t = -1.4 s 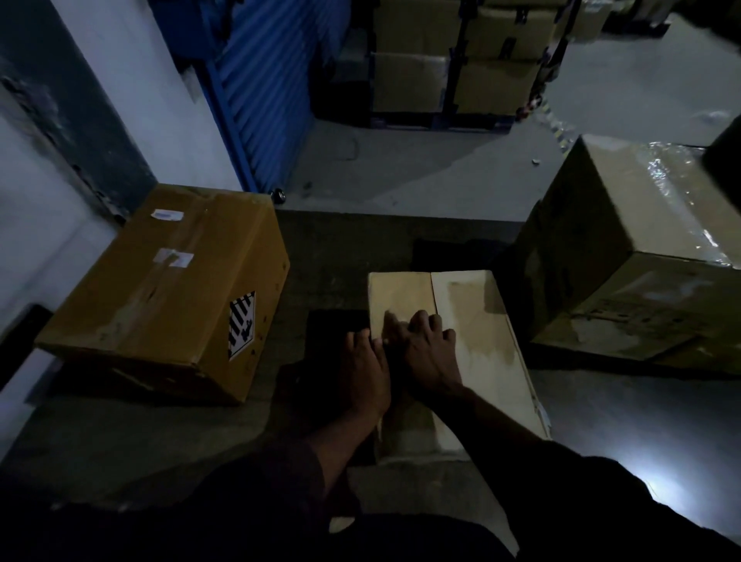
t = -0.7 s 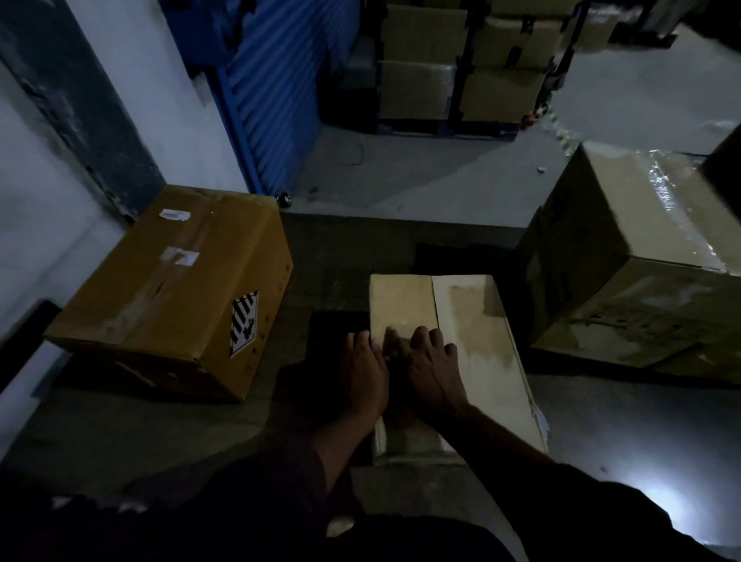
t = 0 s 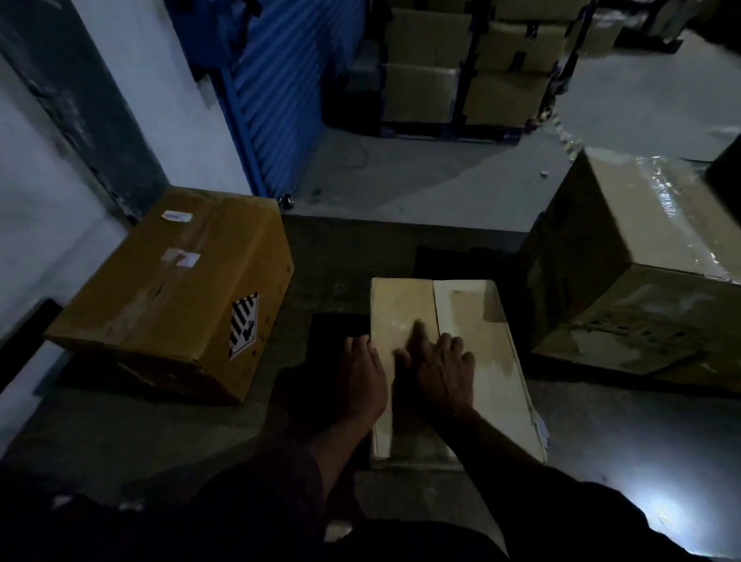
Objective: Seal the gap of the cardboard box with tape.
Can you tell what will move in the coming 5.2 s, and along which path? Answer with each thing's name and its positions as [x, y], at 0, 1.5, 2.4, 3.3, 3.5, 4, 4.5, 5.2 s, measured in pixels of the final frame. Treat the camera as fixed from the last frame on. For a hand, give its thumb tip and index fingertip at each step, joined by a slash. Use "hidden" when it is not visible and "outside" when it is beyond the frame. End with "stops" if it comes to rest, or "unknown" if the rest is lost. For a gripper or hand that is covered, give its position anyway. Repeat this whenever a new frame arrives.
right hand: [400, 349]/[422, 322] [411, 345]/[429, 320] [409, 344]/[433, 322] [408, 346]/[430, 323] [388, 359]/[402, 326] [408, 355]/[432, 330] [394, 352]/[408, 317] [407, 344]/[425, 312]

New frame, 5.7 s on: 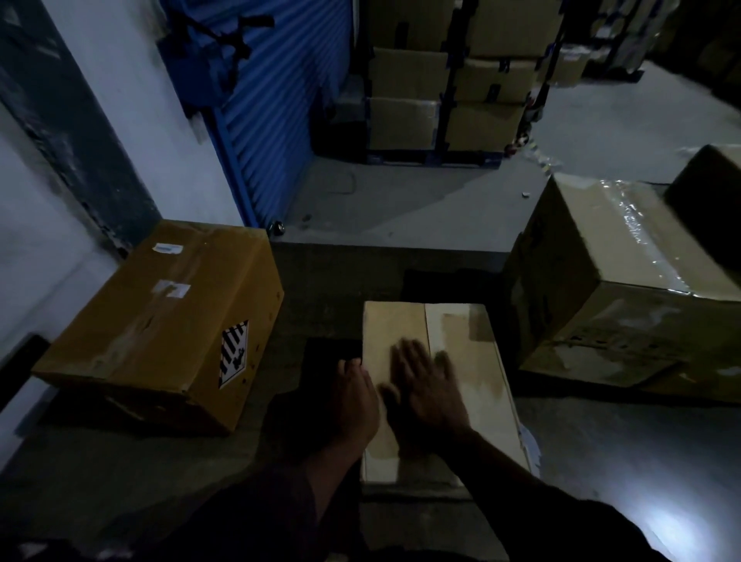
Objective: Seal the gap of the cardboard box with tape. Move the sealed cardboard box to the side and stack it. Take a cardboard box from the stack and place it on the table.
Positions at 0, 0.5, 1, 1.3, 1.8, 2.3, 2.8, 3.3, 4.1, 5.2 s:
pale tan taped cardboard box: [438, 394] [434, 395] [418, 356] [430, 263] [678, 116] outside outside [643, 192] stops
brown cardboard box with hazard sticker: [169, 323] [169, 323] [169, 323] [169, 323] [169, 323] [169, 323] [169, 323] [169, 323] [166, 323] [432, 393]
left hand: [362, 365]/[362, 365] [363, 362]/[362, 373] [353, 348]/[381, 360] [342, 246]/[373, 263] [600, 69]/[558, 94] [710, 153]/[659, 131] [720, 159]/[716, 136] [508, 190]/[498, 173] [81, 315]/[40, 308] [376, 354]/[351, 374]
right hand: [387, 378]/[402, 341] [466, 381]/[499, 360] [460, 357]/[505, 327] [477, 277]/[530, 239] outside outside outside [522, 197]/[515, 191] [180, 346]/[204, 321] [472, 408]/[500, 396]

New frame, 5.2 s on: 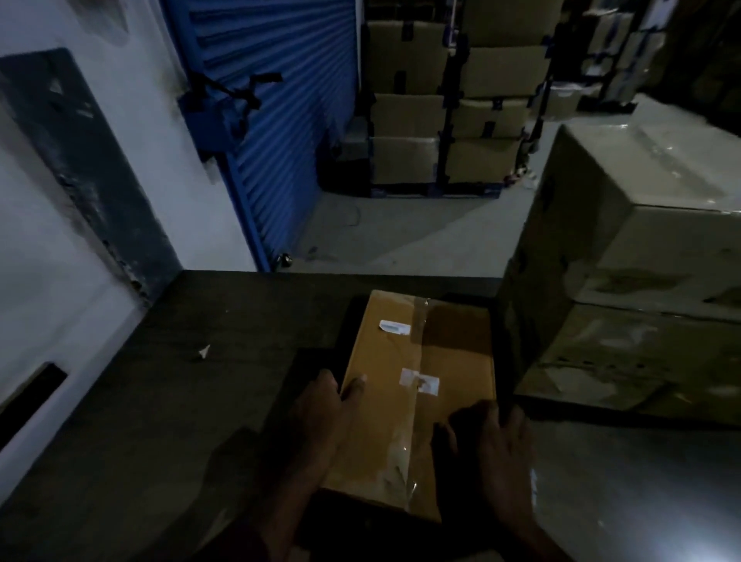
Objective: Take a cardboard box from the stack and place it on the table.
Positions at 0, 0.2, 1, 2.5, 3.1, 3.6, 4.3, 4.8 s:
brown cardboard box with hazard sticker: [415, 411] [439, 416] [435, 414] [347, 399] stops
small white barcode label: [395, 328] [395, 328] [395, 328] [313, 323] [322, 320] [330, 319] [354, 329] [454, 382]
left hand: [362, 374]/[338, 394] [381, 384]/[360, 405] [363, 384]/[353, 381] [283, 353]/[282, 346] [285, 353]/[282, 345] [284, 353]/[281, 343] [288, 355]/[282, 336] [416, 381]/[420, 360]
right hand: [451, 425]/[482, 415] [426, 403]/[435, 380] [440, 389]/[458, 379] [298, 328]/[304, 326] [307, 322]/[317, 323] [331, 317]/[326, 317] [358, 325]/[362, 319] [465, 378]/[458, 372]

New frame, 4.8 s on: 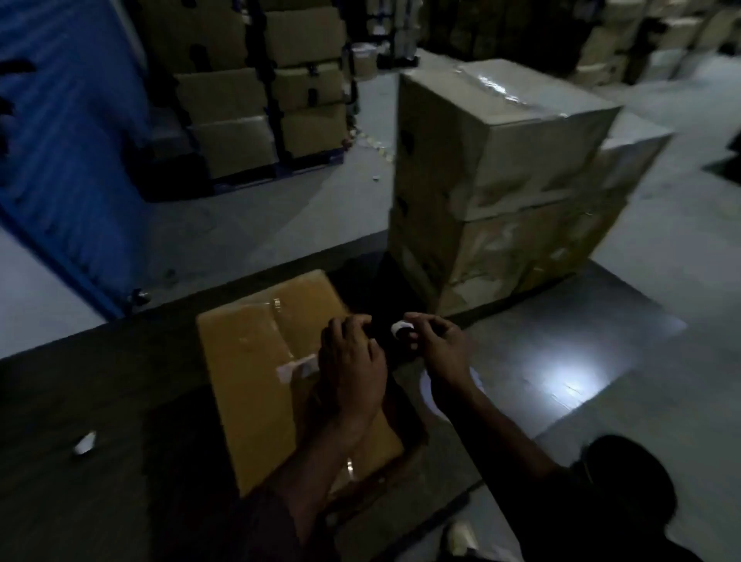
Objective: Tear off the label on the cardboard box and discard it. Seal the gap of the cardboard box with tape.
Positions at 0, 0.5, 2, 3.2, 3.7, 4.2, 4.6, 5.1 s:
small white barcode label: [402, 329] [614, 406] [663, 456] hidden hidden hidden hidden hidden
left hand: [372, 343]/[368, 323] [593, 403]/[595, 389] [652, 448]/[658, 444] [491, 367]/[493, 358] [269, 412]/[247, 398] [246, 396]/[211, 388] [231, 385]/[192, 385] [223, 381]/[193, 377]
right hand: [413, 320]/[404, 318] [615, 411]/[631, 409] [655, 469]/[658, 473] [499, 355]/[492, 359] [305, 414]/[294, 379] [255, 382]/[248, 345] [240, 387]/[228, 347] [235, 383]/[225, 343]

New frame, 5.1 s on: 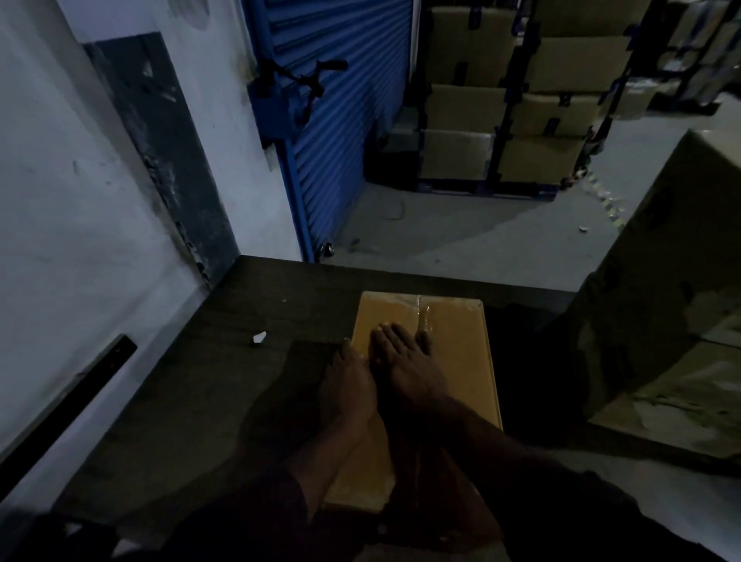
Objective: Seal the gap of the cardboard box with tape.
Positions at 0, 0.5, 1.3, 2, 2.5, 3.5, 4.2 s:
left hand: [362, 354]/[344, 337] [365, 357]/[347, 339] [368, 357]/[349, 339] [341, 339]/[350, 347] [345, 336]/[359, 353] [369, 352]/[359, 348] [371, 359]/[352, 359]
right hand: [370, 362]/[378, 326] [376, 374]/[386, 338] [376, 359]/[383, 329] [344, 394]/[345, 349] [382, 358]/[391, 325] [374, 360]/[388, 322] [465, 388]/[495, 357]

